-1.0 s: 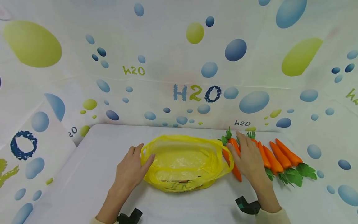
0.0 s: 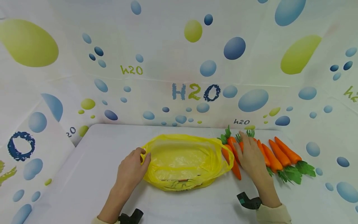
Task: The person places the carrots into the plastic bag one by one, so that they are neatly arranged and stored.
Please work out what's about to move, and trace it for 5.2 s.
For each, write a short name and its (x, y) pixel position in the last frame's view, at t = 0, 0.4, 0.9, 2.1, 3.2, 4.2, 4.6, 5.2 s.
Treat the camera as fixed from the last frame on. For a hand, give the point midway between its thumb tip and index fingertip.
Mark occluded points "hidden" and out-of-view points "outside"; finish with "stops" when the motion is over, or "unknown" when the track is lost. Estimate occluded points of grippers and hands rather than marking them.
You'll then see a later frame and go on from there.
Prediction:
orange carrot with broad green leaves: (234, 166) (234, 166) (234, 166) (231, 162) (235, 150) (236, 140) (234, 136) (226, 131)
right hand: (233, 139) (230, 142) (228, 146) (223, 154) (231, 148) (233, 138) (231, 136) (221, 130)

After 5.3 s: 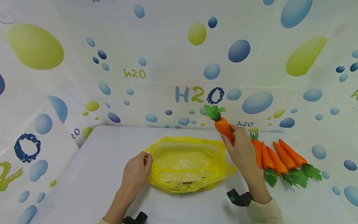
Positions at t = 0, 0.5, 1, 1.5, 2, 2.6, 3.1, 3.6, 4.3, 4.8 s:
orange carrot with broad green leaves: (227, 133) (210, 135) (199, 139) (190, 146) (188, 150) stops
right hand: (222, 131) (205, 134) (194, 140) (186, 147) (185, 150) (185, 153) (185, 156) (182, 155) (185, 151) (192, 145)

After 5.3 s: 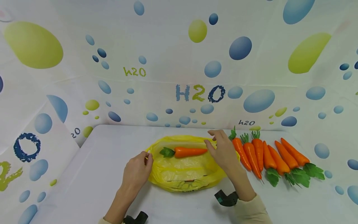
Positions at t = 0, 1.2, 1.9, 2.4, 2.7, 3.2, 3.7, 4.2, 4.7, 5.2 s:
right hand: (203, 137) (228, 130) (232, 132) (233, 134) (234, 135) (235, 138) (235, 141) (235, 143) (234, 145) (233, 149)

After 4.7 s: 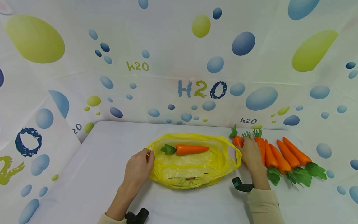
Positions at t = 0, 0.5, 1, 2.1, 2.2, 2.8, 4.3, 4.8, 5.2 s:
orange carrot with a small leafy top: (240, 147) (240, 147) (239, 147) (240, 144) (240, 143) (243, 136) (232, 128) (218, 130) (208, 134)
right hand: (236, 143) (235, 147) (235, 146) (235, 144) (235, 141) (238, 134) (227, 126) (214, 129) (204, 135)

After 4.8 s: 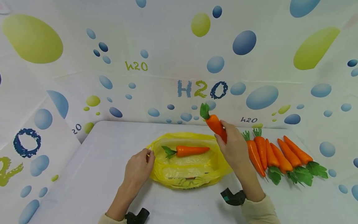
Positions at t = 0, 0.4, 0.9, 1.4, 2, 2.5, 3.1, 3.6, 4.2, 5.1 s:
orange carrot with a small leafy top: (218, 129) (208, 133) (194, 147) (191, 156) (189, 160) (189, 157) stops
right hand: (214, 128) (204, 133) (191, 147) (189, 156) (187, 159) (188, 157) (187, 158) (194, 149) (210, 138) (231, 130)

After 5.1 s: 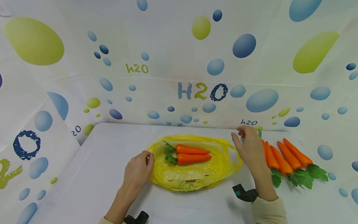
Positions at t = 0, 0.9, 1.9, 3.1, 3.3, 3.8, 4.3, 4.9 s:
long orange carrot with short green stalks: (255, 159) (255, 159) (255, 159) (252, 159) (252, 160) (251, 159) (251, 157) (252, 152)
right hand: (231, 132) (248, 132) (248, 141) (245, 150) (244, 150) (244, 149) (243, 146) (245, 142)

